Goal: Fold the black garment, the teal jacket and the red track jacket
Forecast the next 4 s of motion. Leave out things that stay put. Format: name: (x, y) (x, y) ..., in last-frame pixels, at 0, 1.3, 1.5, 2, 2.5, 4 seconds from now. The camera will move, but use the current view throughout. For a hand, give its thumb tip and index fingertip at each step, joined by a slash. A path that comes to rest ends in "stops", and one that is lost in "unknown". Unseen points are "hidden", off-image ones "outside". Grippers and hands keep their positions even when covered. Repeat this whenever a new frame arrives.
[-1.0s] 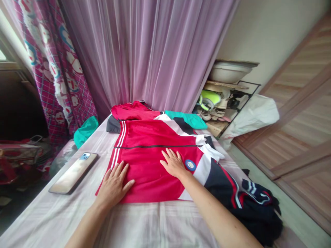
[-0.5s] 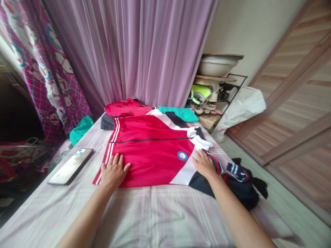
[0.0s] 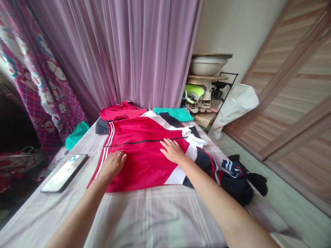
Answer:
red track jacket with navy sleeves: (149, 147) (153, 148) (153, 148) (153, 148) (151, 148) (156, 148)
left hand: (125, 157)/(126, 155) (131, 159)/(129, 152) (130, 158)/(129, 151) (107, 161)/(109, 157) (108, 161)/(109, 156) (115, 149)/(110, 154)
right hand: (162, 149)/(162, 142) (177, 155)/(180, 149) (177, 155)/(180, 149) (178, 155)/(180, 149) (182, 150)/(182, 147) (199, 140)/(200, 141)

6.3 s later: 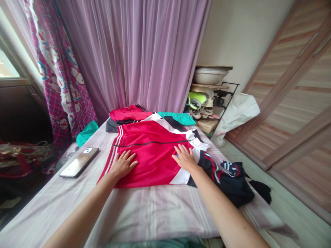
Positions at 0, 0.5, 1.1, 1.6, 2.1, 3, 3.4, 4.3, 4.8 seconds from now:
left hand: (136, 162)/(135, 154) (136, 163)/(135, 154) (135, 162)/(134, 154) (136, 162)/(134, 154) (136, 163)/(135, 154) (137, 163)/(135, 153) (133, 159)/(130, 150) (112, 160)/(114, 157) (112, 160)/(113, 156)
right hand: (175, 155)/(176, 148) (192, 153)/(193, 149) (216, 158)/(216, 160) (197, 149)/(197, 142) (174, 153)/(176, 145) (165, 158)/(167, 151) (168, 159)/(172, 152) (171, 158)/(171, 153) (173, 158)/(173, 153)

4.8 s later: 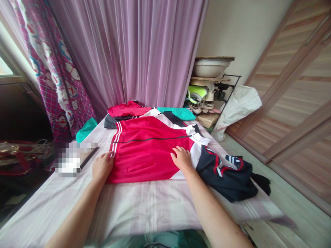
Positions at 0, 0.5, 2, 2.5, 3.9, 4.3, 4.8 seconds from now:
left hand: (112, 156)/(113, 153) (112, 156)/(113, 153) (116, 158)/(117, 156) (116, 158)/(117, 156) (118, 157)/(118, 157) (120, 177)/(121, 169) (116, 163)/(118, 163)
right hand: (172, 153)/(172, 148) (172, 153)/(172, 149) (192, 148)/(189, 143) (219, 151)/(218, 153) (181, 144)/(183, 146) (193, 131)/(192, 131) (211, 111)/(211, 108)

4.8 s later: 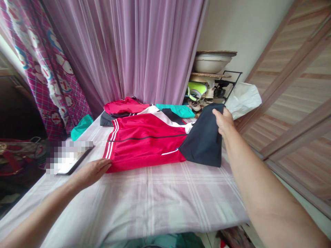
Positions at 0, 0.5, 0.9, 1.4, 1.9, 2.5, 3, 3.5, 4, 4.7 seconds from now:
red track jacket with navy sleeves: (153, 140) (152, 139) (153, 140) (157, 147) (156, 146) (155, 146) (151, 146) (152, 145) stops
left hand: (112, 164)/(114, 163) (111, 147)/(108, 145) (106, 148)/(105, 152) (105, 158)/(100, 161) (108, 154)/(105, 154) (107, 156)/(105, 157) (105, 154)/(103, 154) (106, 157)/(103, 152) (127, 162)/(128, 154) (136, 165)/(135, 156)
right hand: (211, 109)/(211, 106) (201, 134)/(201, 137) (207, 141)/(206, 143) (212, 157)/(213, 154) (192, 130)/(191, 129) unknown

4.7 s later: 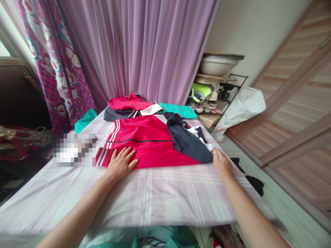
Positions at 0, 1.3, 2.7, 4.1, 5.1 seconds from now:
left hand: (137, 160)/(136, 151) (136, 160)/(136, 151) (122, 157)/(122, 150) (157, 103)/(157, 105) (153, 125)/(155, 122)
right hand: (212, 153)/(208, 150) (193, 154)/(190, 147) (190, 148)/(191, 144) (191, 145)/(189, 142) (200, 145)/(202, 144)

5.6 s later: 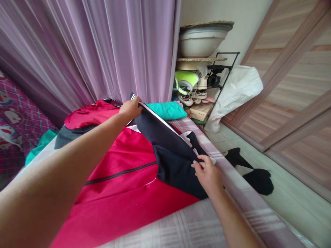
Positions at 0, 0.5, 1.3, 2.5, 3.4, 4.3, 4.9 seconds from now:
red track jacket with navy sleeves: (137, 171) (131, 172) (133, 170) (129, 178) (134, 172) (134, 174) (138, 172)
left hand: (142, 109)/(141, 102) (163, 184)/(166, 169) (160, 203)/(161, 181) (91, 232)/(99, 209) (105, 186)/(107, 171) (108, 189)/(111, 173) (67, 158)/(73, 156)
right hand: (195, 162)/(195, 157) (196, 161)/(193, 156) (175, 166)/(174, 155) (159, 194)/(156, 179) (144, 133)/(143, 127) (136, 134)/(136, 129) (142, 138)/(144, 132)

